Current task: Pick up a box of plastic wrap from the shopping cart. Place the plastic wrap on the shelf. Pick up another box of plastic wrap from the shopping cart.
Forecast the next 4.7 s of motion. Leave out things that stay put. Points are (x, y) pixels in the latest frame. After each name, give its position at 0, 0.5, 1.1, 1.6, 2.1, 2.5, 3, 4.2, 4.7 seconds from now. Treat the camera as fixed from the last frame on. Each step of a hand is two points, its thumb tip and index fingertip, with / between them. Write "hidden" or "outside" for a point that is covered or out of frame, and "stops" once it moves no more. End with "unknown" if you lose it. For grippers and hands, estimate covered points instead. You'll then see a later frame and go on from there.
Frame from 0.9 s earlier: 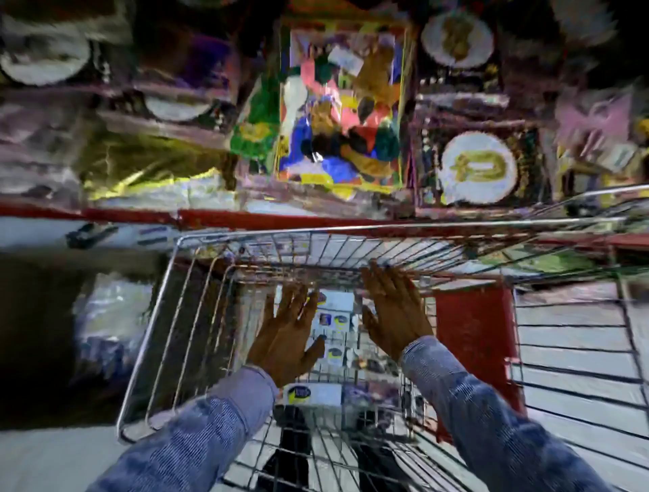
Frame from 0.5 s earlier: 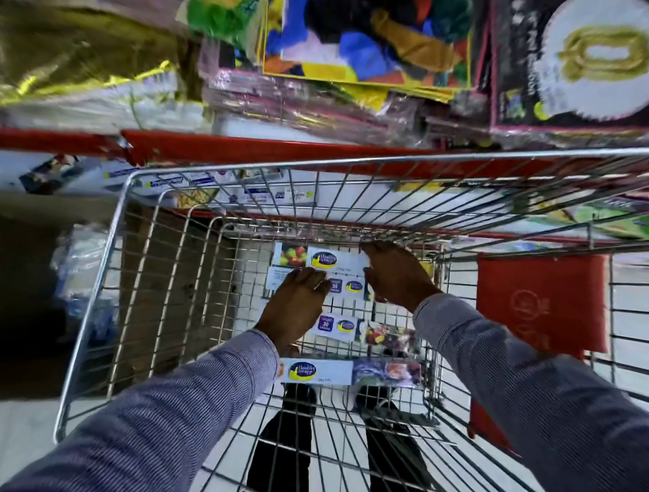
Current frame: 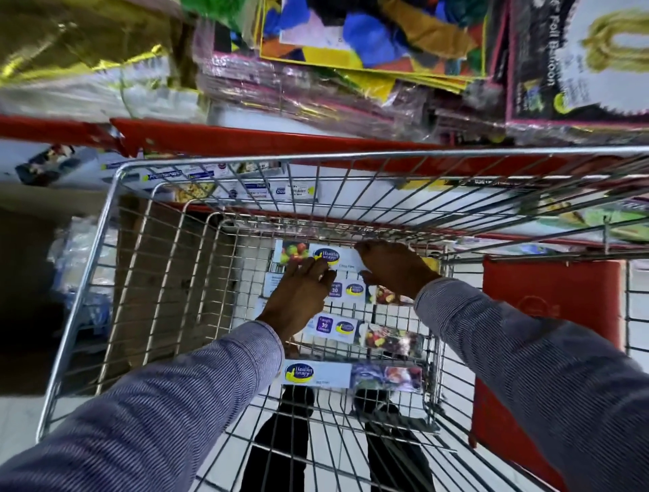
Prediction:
light blue plastic wrap box with fruit picture: (355, 260) (374, 244) hidden hidden hidden hidden hidden hidden hidden
light blue plastic wrap box with purple label: (347, 291) (350, 313) hidden hidden hidden hidden hidden hidden hidden
left hand: (314, 294)/(325, 267) (295, 363)/(309, 295) unknown
right hand: (365, 273)/(361, 242) (382, 264)/(384, 212) unknown

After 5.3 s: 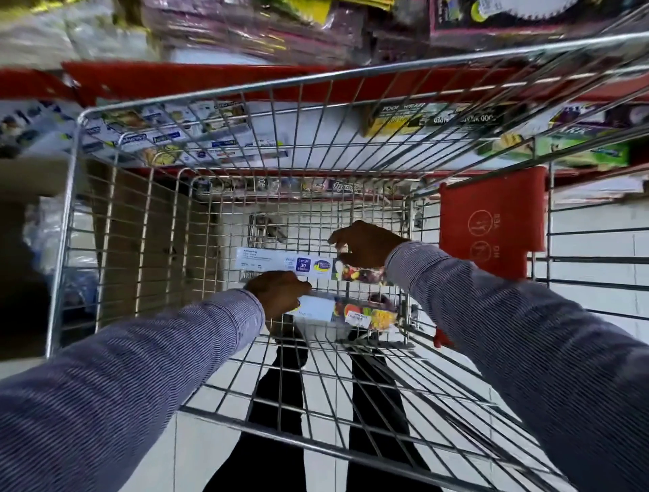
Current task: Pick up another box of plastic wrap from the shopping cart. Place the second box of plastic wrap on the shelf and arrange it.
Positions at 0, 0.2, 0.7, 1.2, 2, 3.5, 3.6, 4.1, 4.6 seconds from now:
light blue plastic wrap box with purple label: (315, 266) (316, 266) (319, 264) (317, 154) hidden hidden hidden hidden hidden
light blue plastic wrap box with fruit picture: (319, 308) (320, 306) (317, 303) (322, 249) hidden hidden hidden hidden hidden
left hand: (295, 300)/(302, 290) (305, 313)/(307, 288) (299, 303)/(303, 288) (287, 270)/(305, 207) unknown
right hand: (341, 256)/(333, 240) (332, 273)/(328, 244) (337, 277)/(331, 250) (354, 190)/(348, 135) unknown

